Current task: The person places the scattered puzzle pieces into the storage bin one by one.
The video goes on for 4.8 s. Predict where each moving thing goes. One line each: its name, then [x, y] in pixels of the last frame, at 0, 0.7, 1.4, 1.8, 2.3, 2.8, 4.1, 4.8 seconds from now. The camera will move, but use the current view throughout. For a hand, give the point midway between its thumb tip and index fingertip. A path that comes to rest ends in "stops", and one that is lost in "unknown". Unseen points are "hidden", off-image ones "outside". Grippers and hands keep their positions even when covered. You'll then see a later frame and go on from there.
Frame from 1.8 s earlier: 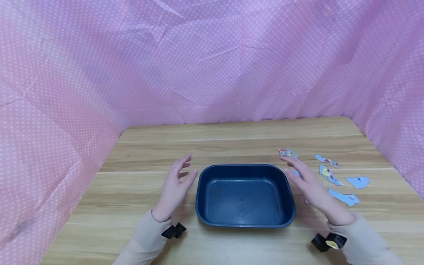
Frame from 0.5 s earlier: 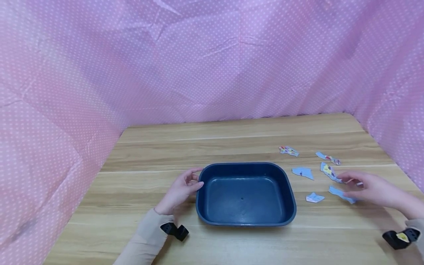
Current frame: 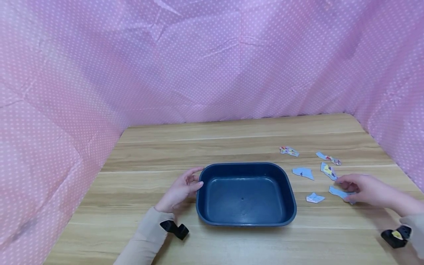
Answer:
long light blue puzzle piece: [342, 194] [342, 193] [346, 196] [335, 188] [313, 181] [284, 174] [218, 162] [215, 182]
right hand: [341, 195] [339, 196] [341, 191] [331, 179] [308, 173] [279, 166] [216, 155] [212, 176]

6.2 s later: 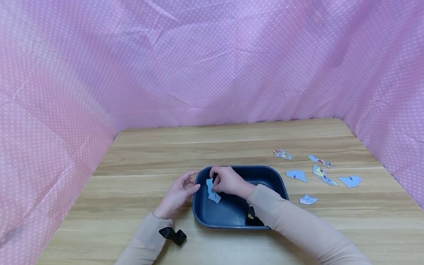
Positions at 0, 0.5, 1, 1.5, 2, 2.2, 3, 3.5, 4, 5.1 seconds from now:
right hand: [209, 187] [210, 190] [209, 189] [209, 182] [214, 165] [222, 158] [285, 167] [303, 183] [302, 195] [301, 200]

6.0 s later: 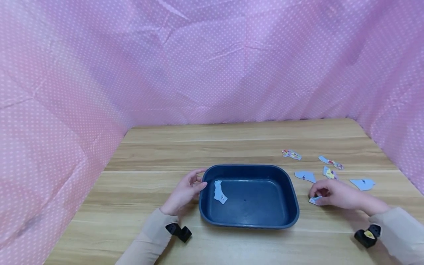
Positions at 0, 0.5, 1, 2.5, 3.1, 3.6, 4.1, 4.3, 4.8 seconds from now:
small light blue puzzle piece: [315, 200] [315, 199] [314, 194] [265, 162] [235, 163] [230, 171] [229, 179] [229, 182] [229, 185]
right hand: [313, 203] [311, 201] [307, 192] [261, 159] [232, 160] [225, 168] [224, 176] [224, 180] [225, 184]

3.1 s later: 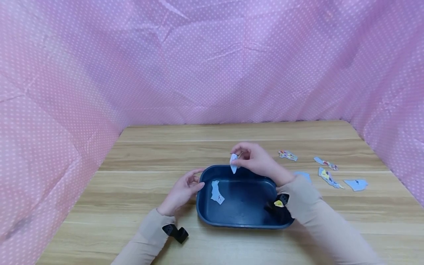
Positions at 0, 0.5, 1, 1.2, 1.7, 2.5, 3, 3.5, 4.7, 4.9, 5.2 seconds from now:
small light blue puzzle piece: [234, 163] [228, 171] [227, 179] [227, 182] [226, 185] stops
right hand: [230, 160] [223, 168] [222, 176] [222, 180] [222, 184] [222, 185] [221, 186] [221, 185] [220, 178] [222, 174] [229, 163]

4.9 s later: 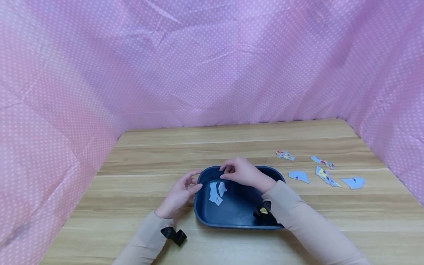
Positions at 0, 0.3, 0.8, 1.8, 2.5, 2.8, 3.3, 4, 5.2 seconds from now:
right hand: [219, 175] [225, 165] [250, 148] [290, 164] [294, 175] [294, 175] [294, 177] [294, 177] [290, 165]

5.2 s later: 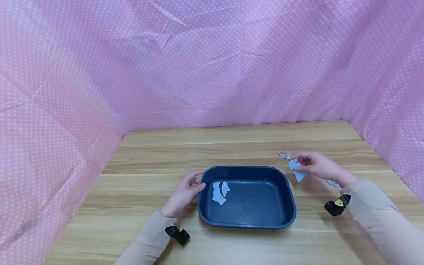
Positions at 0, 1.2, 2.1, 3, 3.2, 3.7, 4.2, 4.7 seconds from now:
wide blue puzzle piece with purple mark: [297, 171] [275, 165] [252, 164] [233, 178] [234, 181] [234, 184] [236, 190] [237, 192]
right hand: [293, 166] [271, 159] [247, 159] [228, 172] [228, 177] [229, 182] [230, 188] [232, 189]

